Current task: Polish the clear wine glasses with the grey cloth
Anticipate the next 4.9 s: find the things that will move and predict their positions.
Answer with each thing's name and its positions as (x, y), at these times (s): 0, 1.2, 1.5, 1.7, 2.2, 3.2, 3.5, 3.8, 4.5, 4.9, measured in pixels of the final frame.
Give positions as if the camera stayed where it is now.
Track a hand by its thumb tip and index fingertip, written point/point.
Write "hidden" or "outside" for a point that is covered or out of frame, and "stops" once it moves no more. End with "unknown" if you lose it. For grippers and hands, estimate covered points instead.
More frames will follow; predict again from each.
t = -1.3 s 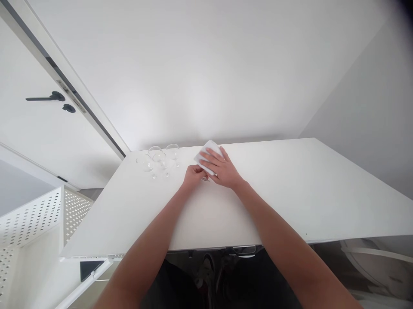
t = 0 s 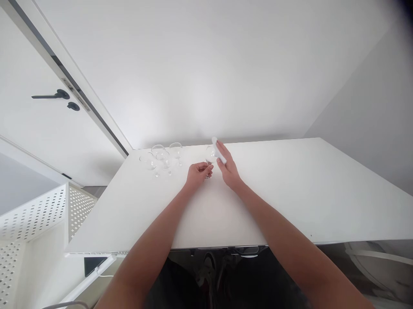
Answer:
grey cloth: hidden (215, 159) (215, 160) (215, 161) (231, 152) (216, 175) (212, 167) (214, 176) (213, 166) (214, 166)
clear wine glass: (210, 159) (210, 161) (204, 161) (207, 164) (205, 165) (203, 160) (202, 160) stops
left hand: (213, 166)/(211, 171) (212, 166)/(211, 169) (213, 165)/(206, 158) (211, 163)/(206, 158) (208, 162)/(207, 158) (202, 159)/(205, 157) (203, 159)/(202, 153) stops

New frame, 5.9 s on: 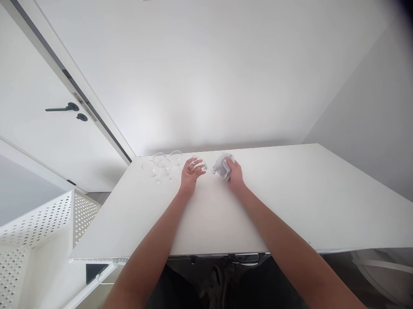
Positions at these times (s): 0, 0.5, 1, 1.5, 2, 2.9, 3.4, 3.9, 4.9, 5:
grey cloth: (223, 167) (217, 167) (216, 168) (218, 172) (219, 167) (218, 169) (218, 167) (216, 179) (235, 181) (242, 179)
clear wine glass: (203, 167) (203, 168) (200, 168) (203, 170) (202, 168) (201, 169) (201, 168) (199, 167) (229, 159) (241, 156)
left hand: (201, 167)/(196, 159) (208, 173)/(198, 161) (208, 174)/(197, 161) (211, 178)/(202, 163) (210, 176)/(200, 162) (210, 176)/(200, 162) (209, 175)/(200, 162) (205, 170)/(199, 158) (206, 168)/(206, 165) (205, 168)/(207, 168)
right hand: (226, 158)/(221, 161) (221, 162)/(217, 161) (222, 161)/(215, 162) (220, 163)/(218, 164) (223, 168)/(221, 162) (224, 166)/(223, 162) (223, 168)/(221, 164) (207, 182)/(208, 177) (227, 170)/(229, 168) (238, 168)/(240, 165)

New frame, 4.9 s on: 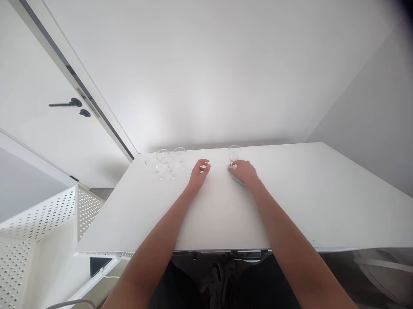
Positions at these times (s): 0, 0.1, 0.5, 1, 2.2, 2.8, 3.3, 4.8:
grey cloth: (237, 179) (245, 177) (257, 175) (256, 179) (197, 171) (220, 180) (228, 169) (222, 158)
clear wine glass: (234, 156) (246, 153) (266, 154) stops
clear wine glass: (180, 156) (180, 156) (180, 156) (180, 156) (178, 158) (203, 160) stops
left hand: (209, 165)/(210, 163) (209, 165)/(210, 166) (207, 165)/(210, 168) (207, 165)/(209, 169) (192, 165)/(191, 169) (199, 159)/(204, 156) stops
right hand: (230, 168)/(232, 166) (241, 166)/(243, 163) (257, 165)/(260, 166) (255, 168)/(262, 166) (184, 159)/(180, 159) (212, 164)/(211, 166) (234, 154)/(230, 157) (230, 153)/(229, 160)

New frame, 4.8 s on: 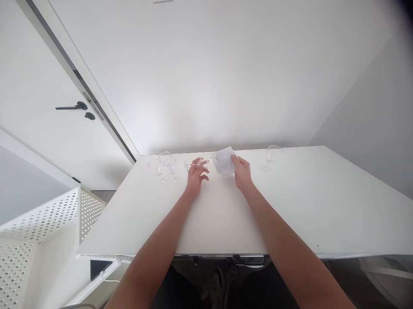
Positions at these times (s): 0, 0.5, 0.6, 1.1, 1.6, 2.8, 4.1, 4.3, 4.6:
grey cloth: (225, 160) (220, 161) (219, 161) (213, 167) (210, 168) (215, 167) (220, 167) (218, 169) (223, 168)
clear wine glass: (206, 161) (207, 161) (207, 161) (207, 164) (206, 166) (209, 165) (214, 167) stops
left hand: (202, 163)/(205, 161) (205, 165)/(206, 162) (204, 165)/(207, 166) (203, 163)/(207, 160) (199, 162)/(207, 159) (206, 166)/(205, 159) (200, 164)/(200, 170) (200, 169)/(199, 169) (204, 176)/(199, 171)

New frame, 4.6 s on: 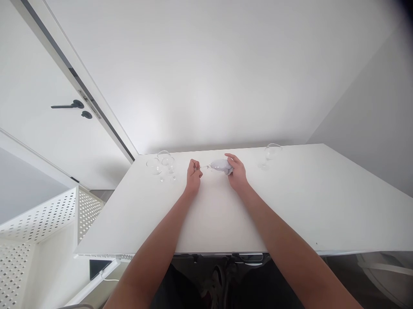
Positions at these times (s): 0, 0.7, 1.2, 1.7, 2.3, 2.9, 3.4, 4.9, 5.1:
left hand: (202, 175)/(198, 170) (214, 170)/(206, 176) (210, 167)/(212, 171) (214, 171)/(214, 180) (211, 168)/(215, 174) (212, 169)/(213, 171) (213, 171)/(214, 172) (213, 170)/(209, 170) (212, 169)/(209, 169)
right hand: (228, 157)/(226, 155) (237, 154)/(235, 151) (232, 154)/(226, 155) (232, 154)/(225, 157) (234, 154)/(225, 154) (232, 154)/(225, 155) (231, 154)/(225, 155) (228, 155)/(222, 156) (225, 157)/(221, 156)

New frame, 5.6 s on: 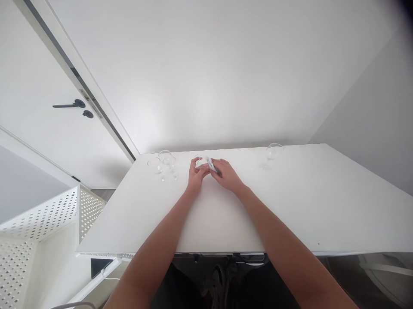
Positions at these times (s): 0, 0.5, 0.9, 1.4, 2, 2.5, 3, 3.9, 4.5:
grey cloth: (213, 166) (215, 167) (211, 175) (211, 173) (212, 172) (212, 178) (213, 176) (221, 165) (220, 165)
right hand: (211, 170)/(213, 173) (211, 172)/(211, 166) (210, 169)/(207, 176) (206, 176)/(211, 178) (206, 175)/(210, 175) (206, 178)/(207, 179) (206, 177)/(206, 179) (220, 161)/(219, 163) (221, 163)/(218, 160)

